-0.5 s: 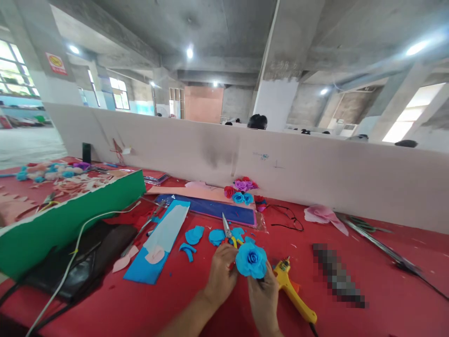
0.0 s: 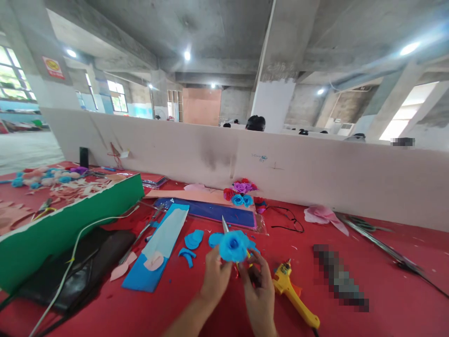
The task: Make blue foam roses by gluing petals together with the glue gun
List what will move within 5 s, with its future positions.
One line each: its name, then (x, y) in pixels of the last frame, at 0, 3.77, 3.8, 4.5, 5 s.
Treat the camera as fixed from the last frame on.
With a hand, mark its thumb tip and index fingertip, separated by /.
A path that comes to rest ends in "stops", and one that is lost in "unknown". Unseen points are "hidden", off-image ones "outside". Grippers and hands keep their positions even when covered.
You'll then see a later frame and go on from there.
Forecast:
blue foam rose: (234, 246) (230, 182) stops
yellow glue gun: (292, 293) (292, 293) (292, 293) (287, 285) (291, 274)
thin wooden stick: hidden (216, 209) (216, 209) (212, 236) (215, 237)
left hand: (233, 250)/(236, 246) (219, 209)/(219, 205) (220, 215)/(221, 211) (214, 238)/(216, 233) (216, 239)/(218, 235)
right hand: (244, 267)/(249, 252) (195, 309)/(193, 312) (195, 309)/(193, 312) (296, 300)/(293, 286) (314, 294)/(304, 285)

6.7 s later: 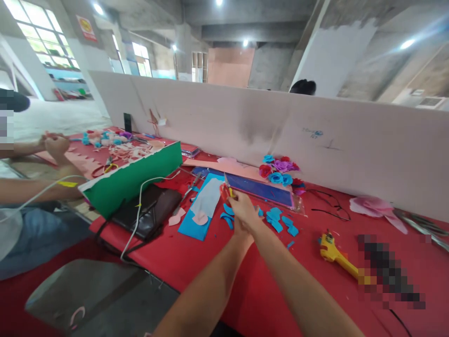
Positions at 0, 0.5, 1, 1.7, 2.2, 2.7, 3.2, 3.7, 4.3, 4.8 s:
red and yellow scissors: (227, 190) (207, 194) (208, 199) stops
thin wooden stick: hidden hidden hidden hidden hidden (285, 199) (289, 224) (270, 213) (263, 208) (267, 210)
right hand: (229, 198)/(227, 199) (199, 209)/(206, 198) (260, 250)/(251, 254) (281, 256)/(279, 261) (281, 253)/(279, 258) (317, 238)/(310, 230) (291, 233)/(285, 233) (277, 240)/(273, 240) (286, 237)/(281, 236) (292, 229)/(289, 226)

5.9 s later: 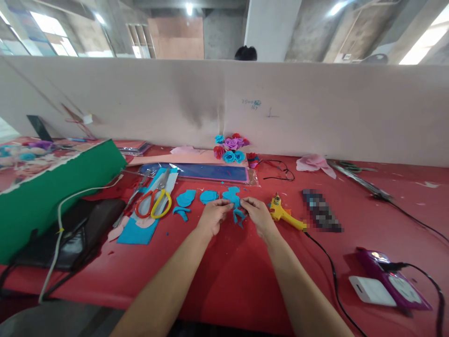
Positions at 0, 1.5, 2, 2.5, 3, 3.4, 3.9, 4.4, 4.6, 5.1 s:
blue foam petal: hidden hidden (235, 203) (242, 200) (239, 201) (237, 202) (239, 205) (241, 209) (242, 213) (242, 221)
left hand: (238, 204)/(232, 205) (228, 198)/(222, 200) (237, 205)/(233, 208) (233, 198)/(234, 195) (237, 203)/(237, 199) (237, 203)/(235, 200) (237, 203)/(236, 202) (241, 210)/(240, 209) (243, 216)/(243, 213) (245, 222)/(244, 222)
right hand: (240, 201)/(238, 205) (239, 217)/(237, 217) (234, 204)/(233, 205) (244, 197)/(242, 197) (245, 197)/(242, 197) (240, 199)/(239, 199) (240, 200)/(237, 200) (241, 208)/(239, 209) (243, 215)/(242, 211) (254, 225)/(243, 212)

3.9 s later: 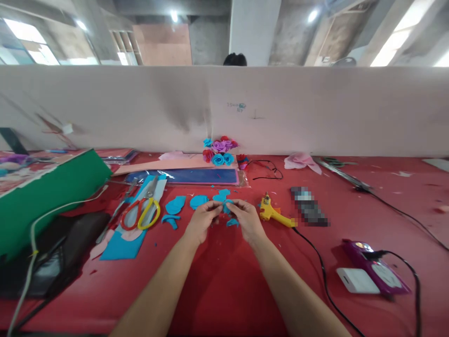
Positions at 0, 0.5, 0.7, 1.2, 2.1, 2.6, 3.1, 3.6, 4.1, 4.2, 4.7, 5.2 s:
yellow glue gun: (274, 214) (274, 214) (274, 214) (274, 214) (280, 218) (258, 246) (250, 247) (254, 245) (264, 243) (270, 237) (274, 233) (277, 229)
blue foam petal: (227, 208) (229, 212) (231, 216) (230, 224) (227, 234) (229, 239) (229, 237) (229, 238) (229, 238) (227, 236) (218, 224) (223, 215)
left hand: (225, 206)/(224, 205) (229, 213)/(228, 212) (231, 219)/(231, 216) (233, 225)/(233, 226) (229, 231)/(228, 230) (228, 235)/(229, 234) (228, 235)/(228, 234) (228, 236)/(228, 234) (228, 234)/(228, 233) (226, 232)/(226, 230) (218, 221)/(219, 215) (215, 207)/(219, 203)
right hand: (227, 204)/(225, 204) (229, 211)/(227, 212) (231, 218)/(230, 214) (243, 227)/(231, 215) (271, 227)/(274, 222) (255, 259)/(261, 267) (250, 258)/(257, 270) (253, 256)/(266, 271) (262, 253)/(270, 259) (265, 245)/(272, 243) (240, 219)/(235, 207) (226, 212)/(222, 213)

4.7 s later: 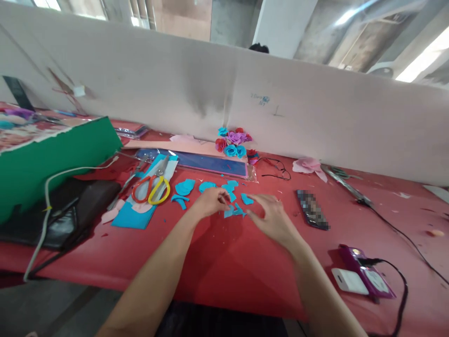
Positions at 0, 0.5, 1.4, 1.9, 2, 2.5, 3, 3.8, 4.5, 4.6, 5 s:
blue foam petal: (229, 212) (235, 204) (243, 194) (242, 195) (242, 195) (242, 197) (241, 198) (240, 198) (240, 199) stops
left hand: (229, 209)/(230, 203) (228, 195)/(232, 192) (238, 197)/(237, 194) (239, 196)/(236, 197) (239, 196)/(236, 197) (237, 198)/(237, 197) (236, 199)/(236, 198) (237, 194)/(235, 199) (236, 198)/(236, 200) stops
right hand: (251, 210)/(247, 198) (238, 202)/(233, 202) (252, 191)/(249, 189) (250, 192)/(247, 190) (249, 192)/(247, 190) (247, 194)/(244, 193) (245, 195)/(241, 194) (245, 195)/(241, 195) (245, 196)/(243, 194) (246, 195)/(244, 194) (242, 198)/(240, 200)

